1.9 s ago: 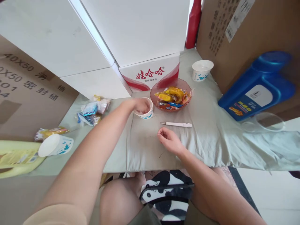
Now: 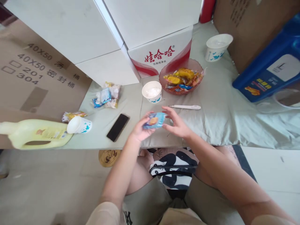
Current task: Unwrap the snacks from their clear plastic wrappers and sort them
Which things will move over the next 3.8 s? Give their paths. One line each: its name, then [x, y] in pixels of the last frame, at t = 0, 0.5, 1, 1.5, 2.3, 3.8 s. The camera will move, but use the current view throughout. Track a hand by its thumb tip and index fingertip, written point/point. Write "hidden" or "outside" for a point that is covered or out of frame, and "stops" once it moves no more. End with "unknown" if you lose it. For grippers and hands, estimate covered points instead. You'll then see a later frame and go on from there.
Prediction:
blue snack packet: [155, 121] [165, 111] [147, 109] [148, 106] [161, 118] [163, 118]
clear plastic wrapper: [155, 121] [166, 114] [148, 109] [150, 106] [162, 118] [163, 118]
white utility knife: [186, 107] [186, 107] [183, 106] [163, 110] [185, 106] [191, 108]
left hand: [150, 118]/[152, 114] [167, 117]/[167, 112] [151, 114]/[145, 108] [154, 111]/[147, 107] [166, 127]/[158, 114] [148, 118]/[148, 114]
right hand: [161, 125]/[161, 112] [164, 113]/[167, 112] [187, 109]/[186, 107] [166, 114]/[165, 118] [186, 112]/[181, 104] [181, 117]/[178, 114]

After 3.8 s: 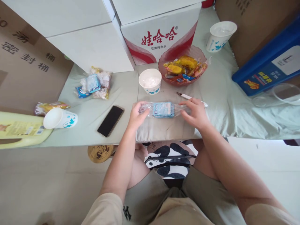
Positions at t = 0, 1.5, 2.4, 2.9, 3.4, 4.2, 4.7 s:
blue snack packet: [163, 110] [162, 112] [161, 114] [174, 105] [198, 60] [174, 73] [173, 69]
clear plastic wrapper: [162, 110] [159, 121] [156, 128] [161, 124] [165, 120] [162, 109] [161, 109]
left hand: [146, 110]/[146, 106] [149, 122]/[150, 121] [151, 112]/[148, 115] [146, 107]/[143, 111] stops
right hand: [183, 110]/[179, 106] [172, 122]/[167, 122] [165, 123]/[161, 112] [174, 109]/[174, 111] [197, 64]/[198, 58] [180, 74]/[177, 71] [178, 68]/[174, 64]

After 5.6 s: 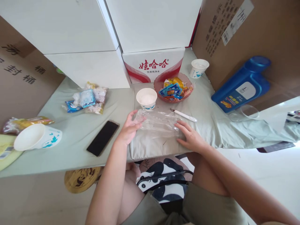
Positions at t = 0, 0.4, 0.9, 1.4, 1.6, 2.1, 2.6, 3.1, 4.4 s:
clear plastic wrapper: [158, 123] [156, 122] [154, 129] [157, 130] [157, 129] [159, 136] [159, 129] [160, 125] [162, 134]
left hand: [143, 124]/[138, 112] [138, 123]/[132, 114] [143, 131]/[140, 123] [150, 140]/[150, 138] [146, 135]/[148, 136] [149, 143]/[152, 142] [143, 133]/[146, 133] [137, 129]/[139, 132] [139, 125]/[138, 130]
right hand: [178, 138]/[173, 125] [181, 133]/[179, 134] [176, 143]/[175, 144] [175, 140]/[170, 130] [175, 140]/[174, 133] [183, 131]/[179, 124] [179, 135]/[178, 136] [181, 137]/[181, 127] [183, 129]/[181, 125]

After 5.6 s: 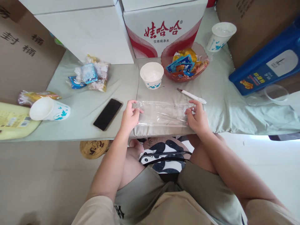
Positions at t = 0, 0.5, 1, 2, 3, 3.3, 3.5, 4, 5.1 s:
clear plastic wrapper: [163, 114] [161, 112] [162, 116] [158, 108] [161, 112] [162, 105] [159, 101] [163, 102] [155, 105]
left hand: [139, 109]/[137, 103] [139, 107]/[139, 101] [145, 105]/[145, 97] [158, 102]/[159, 101] [157, 102]/[154, 106] [158, 105]/[156, 99] [157, 101]/[155, 100] [148, 92]/[150, 102] [158, 102]/[151, 100]
right hand: [187, 110]/[187, 103] [184, 114]/[182, 103] [182, 131]/[173, 119] [164, 104]/[166, 101] [167, 103]/[168, 98] [171, 100]/[178, 86] [166, 102]/[167, 103] [179, 90]/[174, 99] [164, 105]/[163, 106]

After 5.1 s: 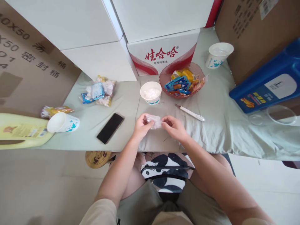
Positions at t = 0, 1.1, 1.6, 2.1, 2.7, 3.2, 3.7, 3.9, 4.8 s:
clear plastic wrapper: [154, 121] [150, 93] stops
white utility knife: [191, 113] [191, 113] [191, 113] [191, 113] [191, 113] [191, 113] [185, 111] [172, 118] [185, 119]
blue snack packet: [97, 91] hidden [99, 91] [93, 86] [164, 111] [147, 115] [147, 114] [151, 114] [156, 120]
clear plastic wrapper: [97, 91] hidden [99, 91] [93, 86] [163, 111] [146, 114] [147, 114] [151, 114] [156, 120]
right hand: [161, 124]/[161, 123] [168, 119]/[166, 122] [161, 122]/[161, 124] [160, 123]/[161, 126] [168, 113]/[172, 105] [161, 119]/[160, 118] [186, 113]/[184, 112] [174, 119]/[169, 117] [169, 122]/[166, 115]

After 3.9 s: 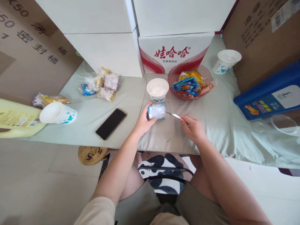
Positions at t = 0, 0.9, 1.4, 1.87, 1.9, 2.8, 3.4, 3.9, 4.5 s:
white utility knife: [179, 117] [194, 119] stops
blue snack packet: [157, 112] [160, 119] [161, 123] [163, 126] [162, 125] [162, 125] [163, 117] [159, 123] [154, 123]
clear plastic wrapper: [157, 112] [160, 119] [158, 122] [160, 125] [159, 124] [160, 124] [164, 118] [154, 123] [155, 127]
left hand: [159, 118]/[152, 103] [161, 119]/[160, 118] [152, 116]/[150, 108] [154, 116]/[153, 117] [155, 116]/[154, 117] [152, 112]/[152, 114] [141, 112]/[142, 115] [138, 119]/[138, 125] [151, 126]/[149, 125]
right hand: [182, 118]/[175, 117] [175, 121]/[172, 114] [170, 124]/[165, 115] [173, 125]/[165, 123] [172, 126]/[163, 123] [174, 126]/[164, 120] [186, 119]/[181, 113] [169, 138]/[167, 132] [162, 127]/[157, 118]

